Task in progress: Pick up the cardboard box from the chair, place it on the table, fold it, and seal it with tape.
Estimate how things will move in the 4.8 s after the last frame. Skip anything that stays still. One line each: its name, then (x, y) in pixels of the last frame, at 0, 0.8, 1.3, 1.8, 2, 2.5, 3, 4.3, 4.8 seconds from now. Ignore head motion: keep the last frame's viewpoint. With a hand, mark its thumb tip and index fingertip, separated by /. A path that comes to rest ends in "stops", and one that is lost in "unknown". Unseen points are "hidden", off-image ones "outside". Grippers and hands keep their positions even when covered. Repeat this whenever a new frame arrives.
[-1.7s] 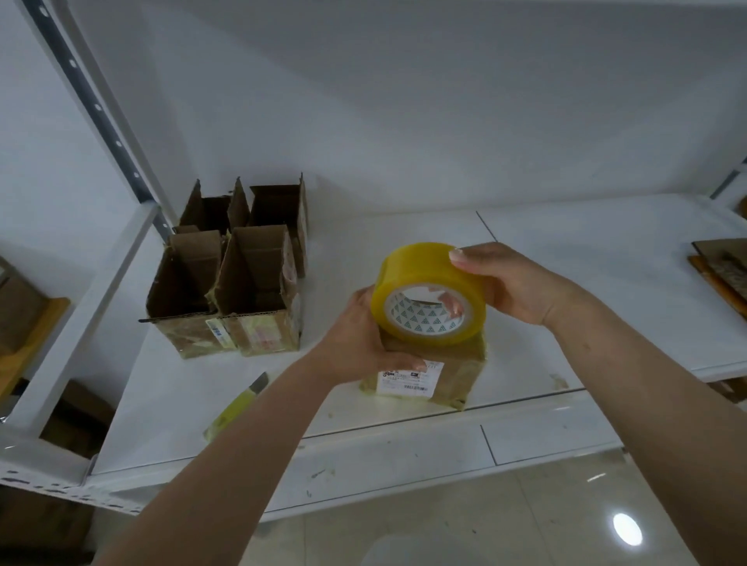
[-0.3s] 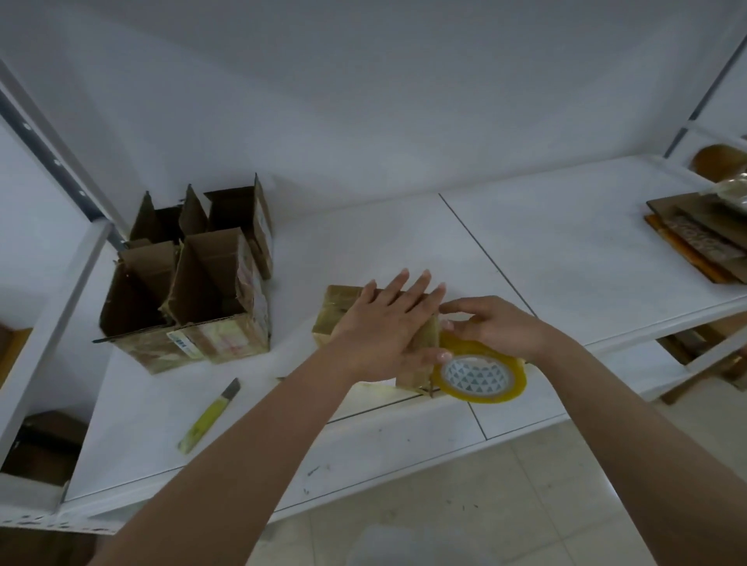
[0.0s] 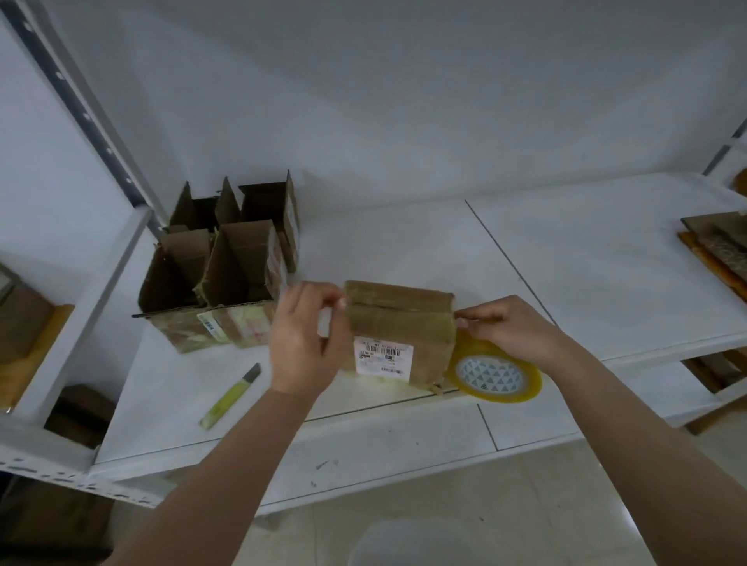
small brown cardboard box: (397, 335) (397, 335) (397, 335) (397, 335) (397, 335) (397, 335) (379, 314) (397, 313) (397, 313)
yellow packing tape roll: (493, 369) (465, 365) (466, 364) (499, 372) (511, 372) (504, 387) (526, 392) (534, 351) (504, 346)
yellow-green utility knife: (230, 397) (252, 311) (419, 282) (428, 298) (442, 313) (421, 283) (433, 290) (333, 309) (338, 332)
left hand: (336, 298)/(341, 297) (258, 308)/(258, 316) (429, 269)/(428, 303) (444, 289)/(424, 321) (450, 306)/(427, 326) (433, 278)/(417, 300) (434, 311)/(424, 277) (358, 298)/(349, 325) (357, 319)/(360, 345)
right hand: (452, 321)/(445, 321) (430, 314)/(429, 321) (457, 331)/(440, 322) (467, 324)/(456, 327) (474, 317)/(465, 324) (469, 330)/(475, 346) (494, 332)/(492, 347) (473, 306)/(491, 315) (442, 307)/(468, 317)

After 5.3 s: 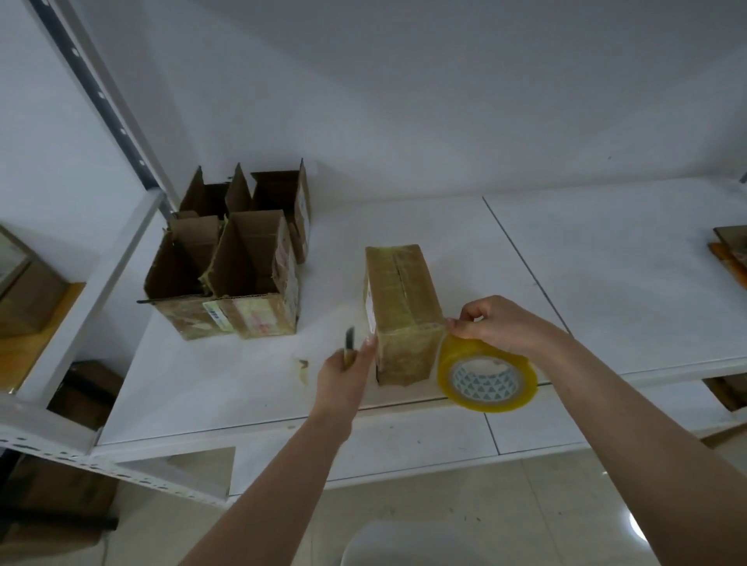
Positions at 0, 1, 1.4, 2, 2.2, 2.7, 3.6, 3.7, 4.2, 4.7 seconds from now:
small brown cardboard box: (404, 314) (404, 314) (404, 314) (392, 315) (396, 316) (414, 312) (403, 294) stops
yellow packing tape roll: (487, 373) (516, 371) (528, 374) (525, 388) (524, 384) (536, 369) (529, 352) (528, 348) (515, 350) (528, 331)
yellow-green utility knife: (349, 352) (440, 312) (449, 321) (432, 292) (436, 286) (418, 280) (396, 295) (395, 292) (442, 269) (337, 286)
left hand: (368, 335)/(368, 367) (459, 301)/(434, 332) (451, 311)/(429, 331) (424, 303)/(416, 291) (444, 296)/(420, 284) (425, 298)/(441, 265) (419, 290)/(426, 274) (419, 274)/(421, 272) (489, 279)/(459, 295) (367, 283)/(346, 304)
right hand: (436, 318)/(456, 337) (473, 329)/(460, 332) (475, 315)/(471, 330) (485, 330)/(481, 342) (484, 328)/(480, 341) (500, 311)/(495, 325) (494, 288)/(481, 296) (493, 285)/(480, 293) (477, 280)/(465, 292) (476, 286)/(497, 298)

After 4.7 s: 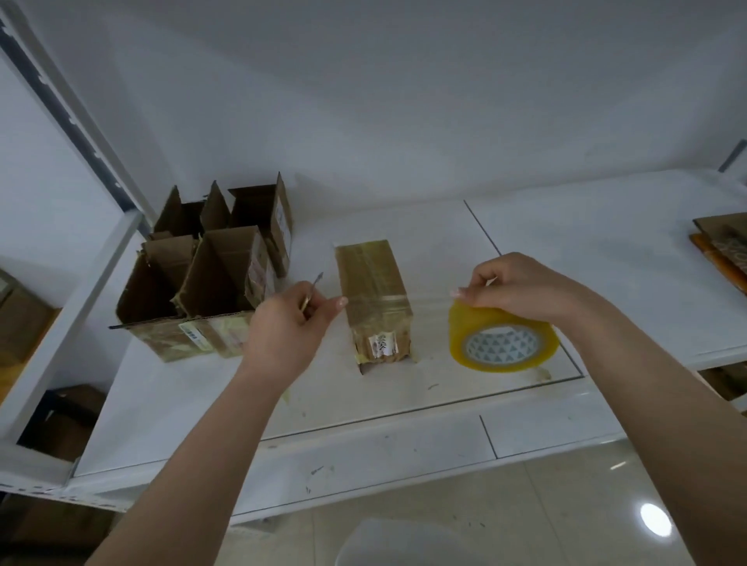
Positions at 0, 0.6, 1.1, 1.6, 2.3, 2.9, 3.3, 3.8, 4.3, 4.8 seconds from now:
yellow packing tape roll: (502, 336) (482, 334) (471, 352) (467, 355) (466, 354) (490, 352) (489, 357) (489, 360) (524, 359) (503, 337)
yellow-green utility knife: (307, 301) (292, 323) (336, 357) (317, 354) (392, 303) (408, 327) (409, 320) (411, 328) (403, 310) (402, 306)
left hand: (338, 297)/(317, 319) (320, 312)/(305, 336) (350, 340)/(349, 365) (340, 340)/(321, 349) (399, 293)/(391, 326) (423, 318)/(396, 346) (416, 299)/(414, 339) (418, 318)/(405, 338) (407, 302)/(399, 323) (407, 315)/(391, 307)
right hand: (447, 293)/(471, 304) (417, 294)/(446, 305) (414, 318)/(436, 325) (406, 318)/(436, 330) (427, 327)/(422, 320) (437, 321)/(433, 328) (437, 321)/(432, 327) (435, 318)/(432, 323) (478, 311)/(478, 319) (474, 287)/(464, 296)

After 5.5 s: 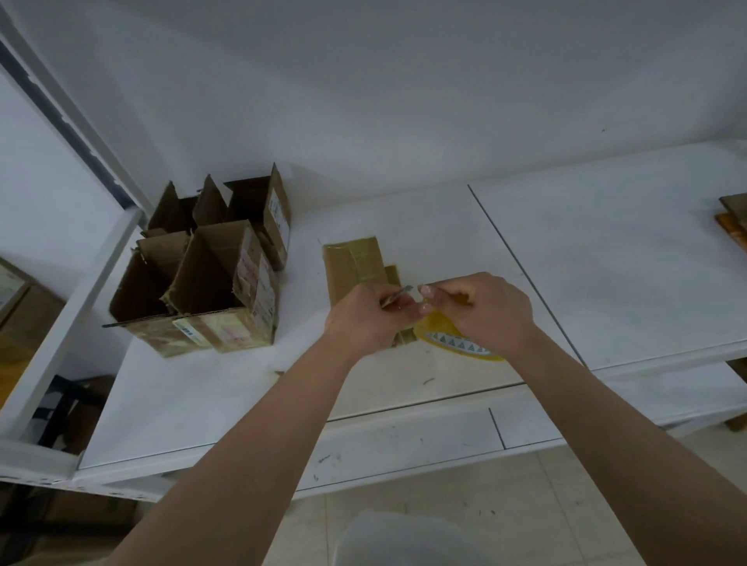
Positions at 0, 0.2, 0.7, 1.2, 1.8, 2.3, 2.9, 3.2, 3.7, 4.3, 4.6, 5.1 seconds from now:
small brown cardboard box: (363, 289) (363, 289) (363, 289) (363, 289) (340, 286) (358, 306) (364, 311) (362, 315) (363, 314) stops
yellow packing tape roll: (458, 334) (447, 309) (500, 288) (513, 310) stops
yellow-green utility knife: (386, 301) (388, 299) (354, 287) (317, 279) hidden hidden (256, 398) stops
left hand: (432, 302)/(407, 319) (426, 302)/(405, 322) (393, 276)/(397, 296) (364, 270)/(373, 284) (310, 339)/(299, 304) (355, 359)/(355, 318) (361, 367)/(359, 323) (353, 374)/(347, 317) (338, 363)/(345, 320) (355, 365)/(349, 332) (364, 359)/(355, 318) (366, 360)/(357, 312)
right hand: (423, 283)/(418, 294) (423, 276)/(424, 293) (466, 283)/(475, 265) (387, 317)/(372, 292) (370, 308)/(359, 279) (365, 348)/(368, 305) (374, 372)/(385, 322) (369, 356)/(378, 306) (368, 354)/(379, 305) (372, 358)/(381, 307) (379, 360)/(387, 305) (399, 360)/(415, 373)

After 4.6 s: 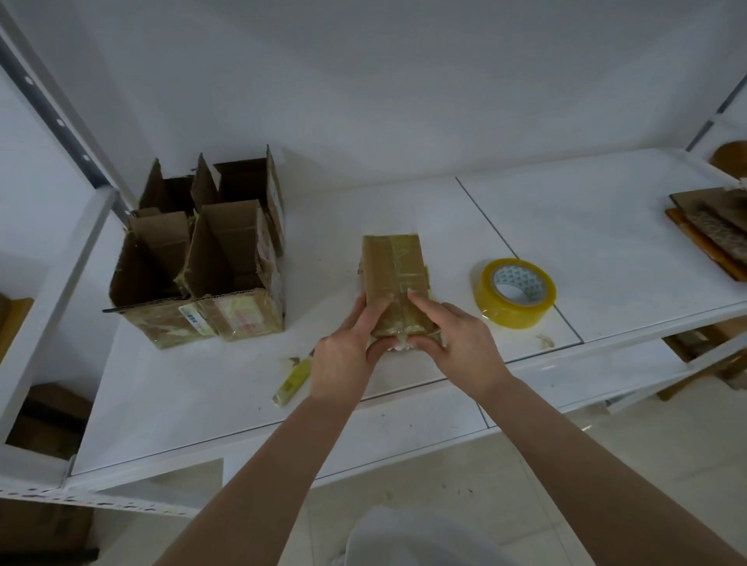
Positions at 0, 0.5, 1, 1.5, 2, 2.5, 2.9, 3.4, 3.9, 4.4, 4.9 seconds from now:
small brown cardboard box: (396, 289) (397, 289) (395, 289) (397, 290) (401, 286) (405, 260) (410, 296) stops
left hand: (392, 338)/(381, 298) (393, 340)/(382, 292) (391, 337)/(382, 288) (392, 328)/(386, 282) (416, 298)/(373, 253) (393, 239)/(385, 216) (406, 285)/(401, 268) (383, 286)/(391, 267) (388, 310)/(391, 269) (404, 314)/(398, 289) (413, 306)/(408, 270)
right hand: (406, 339)/(413, 285) (427, 337)/(440, 350) (416, 343)/(449, 344) (427, 304)/(439, 321) (449, 290)/(446, 238) (396, 261)/(431, 216) (424, 279)/(418, 265) (420, 298)/(424, 259) (419, 299)/(424, 258) (416, 303)/(422, 261) (431, 306)/(464, 323)

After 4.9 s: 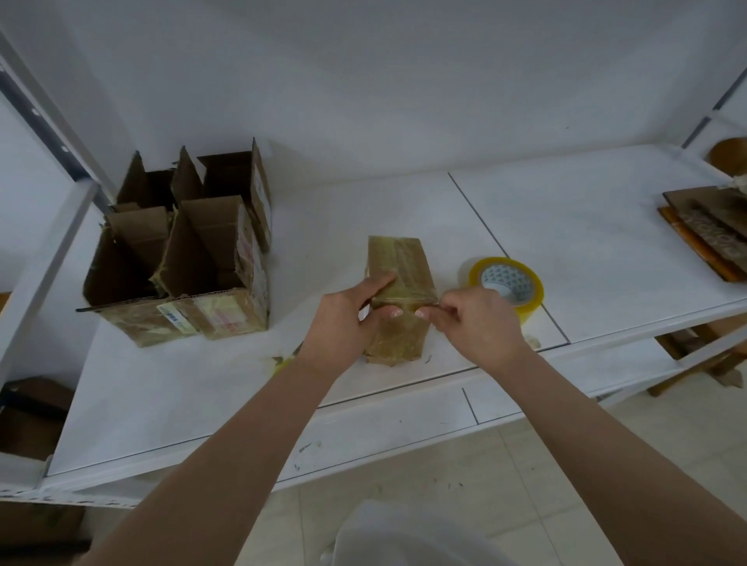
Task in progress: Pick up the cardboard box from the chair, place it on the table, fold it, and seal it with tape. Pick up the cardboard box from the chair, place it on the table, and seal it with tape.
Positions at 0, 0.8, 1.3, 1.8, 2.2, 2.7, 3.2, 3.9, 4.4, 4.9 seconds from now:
small brown cardboard box: (399, 299) (394, 302) (395, 307) (396, 316) (394, 317) (390, 305) (400, 265) (372, 266) (299, 199) (281, 187)
left hand: (396, 307)/(392, 270) (388, 313)/(385, 277) (390, 324)/(385, 281) (391, 333)/(382, 299) (400, 346)/(386, 305) (436, 311)/(368, 265) (337, 258)/(353, 256) (327, 253)/(334, 255) (260, 234)/(245, 239) (251, 277)/(245, 283)
right hand: (415, 306)/(448, 324) (410, 311)/(444, 319) (403, 317)/(443, 322) (410, 335)/(402, 310) (412, 308)/(402, 289) (458, 299)/(441, 266) (438, 292)/(429, 278) (386, 278)/(386, 276) (318, 191)/(318, 198) (301, 195)/(303, 192)

